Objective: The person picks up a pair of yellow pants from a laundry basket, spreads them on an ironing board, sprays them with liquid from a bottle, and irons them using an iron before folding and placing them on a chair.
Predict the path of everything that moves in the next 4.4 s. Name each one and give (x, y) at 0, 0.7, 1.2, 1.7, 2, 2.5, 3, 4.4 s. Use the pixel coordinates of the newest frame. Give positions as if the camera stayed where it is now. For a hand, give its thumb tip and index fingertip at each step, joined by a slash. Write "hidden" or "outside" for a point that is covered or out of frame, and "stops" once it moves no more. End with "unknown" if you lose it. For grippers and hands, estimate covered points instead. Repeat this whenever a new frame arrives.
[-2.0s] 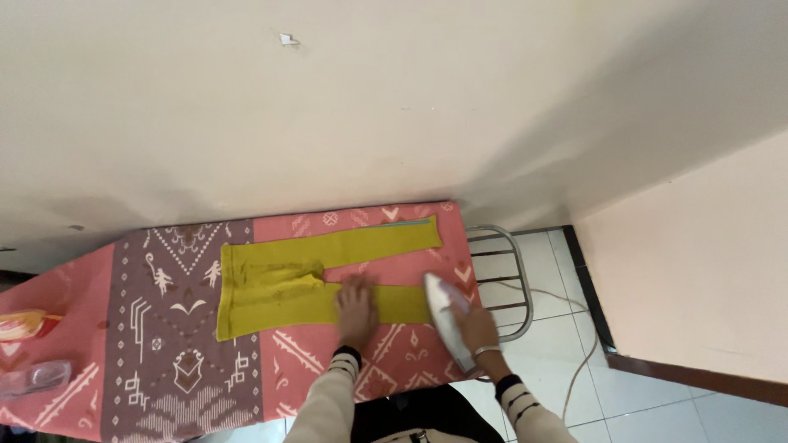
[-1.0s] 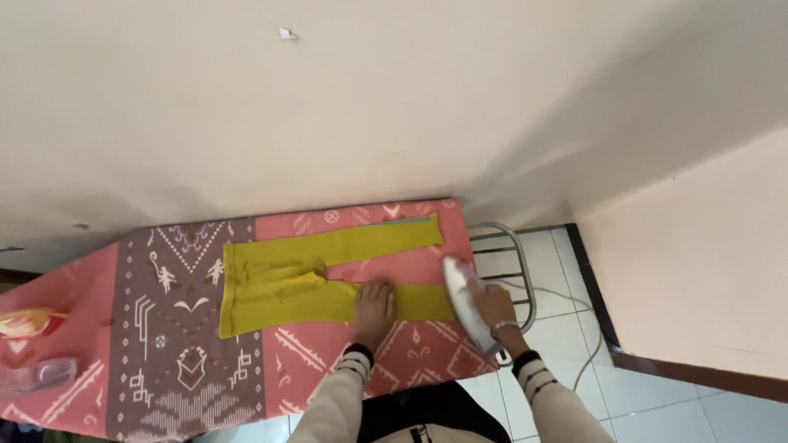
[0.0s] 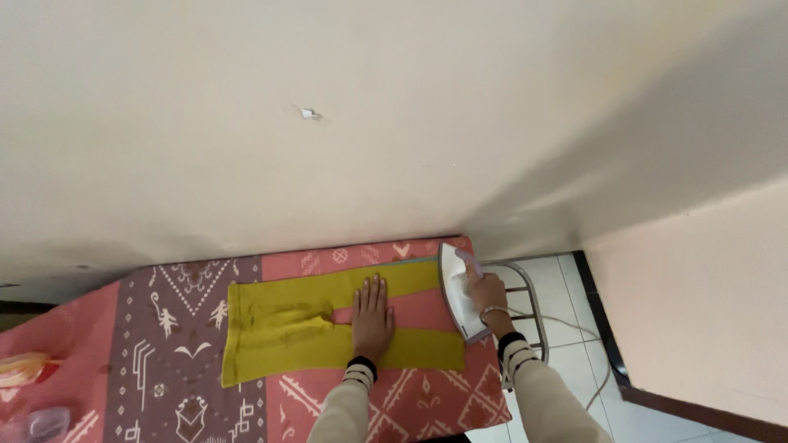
white and purple iron: (464, 292) (471, 299) (474, 300) (479, 315) (469, 300) (458, 274) (342, 288) (283, 290)
left hand: (391, 308)/(381, 280) (390, 309)/(380, 280) (390, 309)/(391, 283) (391, 311)/(392, 284) (385, 310)/(386, 286) (309, 323)/(303, 308) (300, 336)/(295, 322) (242, 327)/(239, 334)
right hand: (467, 267)/(477, 288) (475, 272)/(484, 299) (477, 272)/(486, 297) (481, 291)/(492, 314) (475, 272)/(481, 297) (451, 262)/(465, 274) (328, 290)/(349, 280) (263, 287)/(293, 280)

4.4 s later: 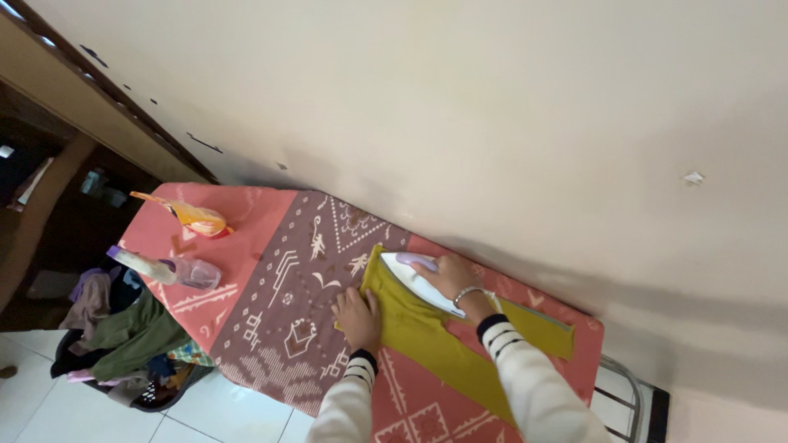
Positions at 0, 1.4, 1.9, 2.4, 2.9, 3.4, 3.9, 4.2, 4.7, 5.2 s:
white and purple iron: (425, 281) (485, 329) (522, 368) (519, 356) (506, 339) (567, 394) (583, 442) (580, 434) (606, 438) (606, 438)
left hand: (368, 290)/(361, 294) (438, 322)/(428, 298) (469, 337)/(469, 309) (467, 334)/(457, 304) (463, 334)/(453, 304) (507, 380)/(501, 344) (549, 426)/(558, 399) (550, 426)/(554, 406) (473, 384)/(487, 370) (385, 361)/(394, 336)
right hand: (415, 269)/(433, 276) (479, 313)/(491, 329) (529, 351)/(537, 370) (516, 343)/(530, 359) (501, 332)/(512, 345) (583, 374)/(578, 401) (608, 420)/(595, 440) (603, 412)/(587, 434) (539, 436)/(553, 418) outside/(520, 418)

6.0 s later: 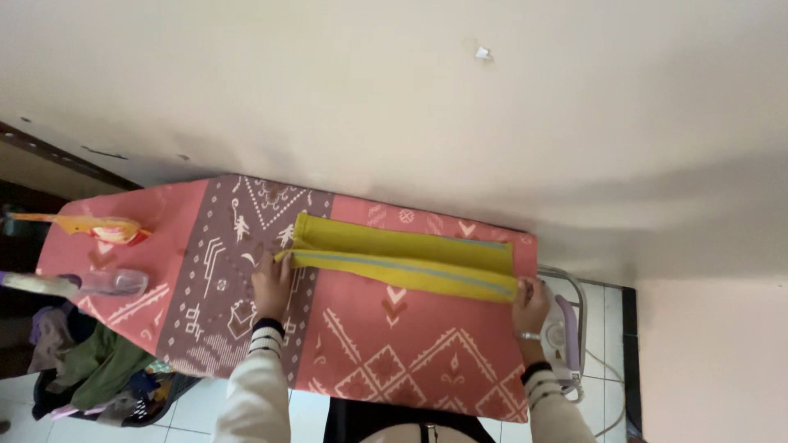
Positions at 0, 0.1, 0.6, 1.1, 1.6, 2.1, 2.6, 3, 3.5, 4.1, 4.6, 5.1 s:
yellow pants: (400, 261) (400, 250) (401, 248) (396, 258) (397, 259) (400, 255) (403, 255) (409, 251) (374, 253) (368, 257) (366, 256) (356, 257)
left hand: (287, 257)/(281, 255) (291, 239)/(285, 238) (314, 239)/(305, 235) (303, 249)/(296, 252) (318, 263)/(293, 247) (360, 256)/(348, 230) (402, 245)/(392, 234) (410, 249)/(402, 230) (412, 248)/(418, 243) (408, 254)/(402, 261) (412, 262)/(407, 246) (420, 246)/(398, 245)
right hand: (521, 282)/(521, 280) (519, 263)/(521, 263) (511, 245)/(513, 246) (511, 245)/(512, 248) (505, 242)/(512, 252) (492, 249)/(503, 259) (505, 246)/(510, 247) (491, 245)/(504, 246) (412, 261)/(416, 244) (416, 251)/(418, 228) (421, 248)/(423, 224) (412, 254)/(415, 247)

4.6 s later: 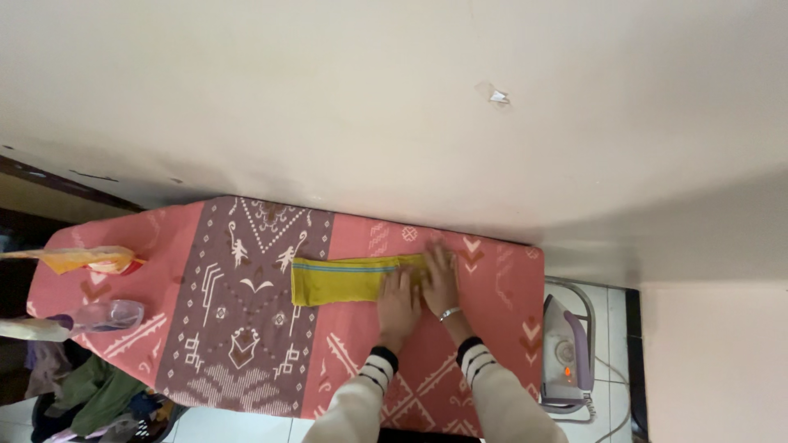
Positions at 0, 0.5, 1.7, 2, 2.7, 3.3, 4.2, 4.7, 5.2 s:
yellow pants: (367, 279) (356, 281) (330, 282) (336, 268) (322, 303) (74, 421) outside outside outside
left hand: (415, 287)/(409, 269) (422, 269)/(400, 266) (307, 284)/(309, 297) (310, 271)/(316, 293) (266, 323)/(282, 291) outside/(9, 438) outside outside outside
right hand: (424, 269)/(425, 245) (415, 278)/(418, 270) (321, 306)/(321, 261) (347, 287)/(345, 277) (399, 293)/(379, 279) (129, 368)/(121, 354) outside outside outside

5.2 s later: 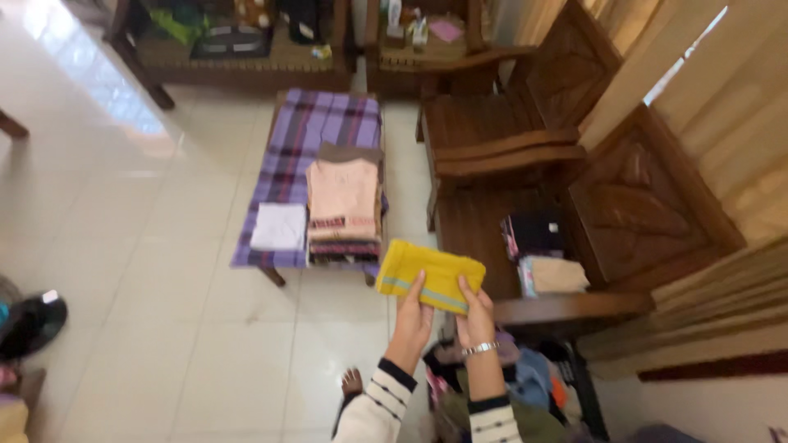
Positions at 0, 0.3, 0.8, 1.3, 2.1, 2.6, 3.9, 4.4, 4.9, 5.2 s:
yellow pants: (431, 276) (443, 247) (473, 213) (511, 190) (556, 231) (537, 281) (554, 280) (541, 273) stops
left hand: (420, 276)/(419, 264) (415, 227)/(414, 219) (458, 182)/(457, 177) (506, 151)/(507, 150) (562, 200)/(570, 208) (542, 254)/(548, 255) (554, 265)/(572, 255) (525, 276)/(548, 279) (483, 296)/(503, 307) (467, 325)/(484, 336)
right hand: (463, 280)/(459, 274) (474, 250)/(469, 247) (499, 210)/(495, 209) (532, 187)/(532, 187) (562, 216)/(571, 218) (539, 273)/(547, 277) (551, 270)/(570, 281) (518, 283)/(533, 297) (484, 306)/(493, 324) (470, 334)/(483, 353)

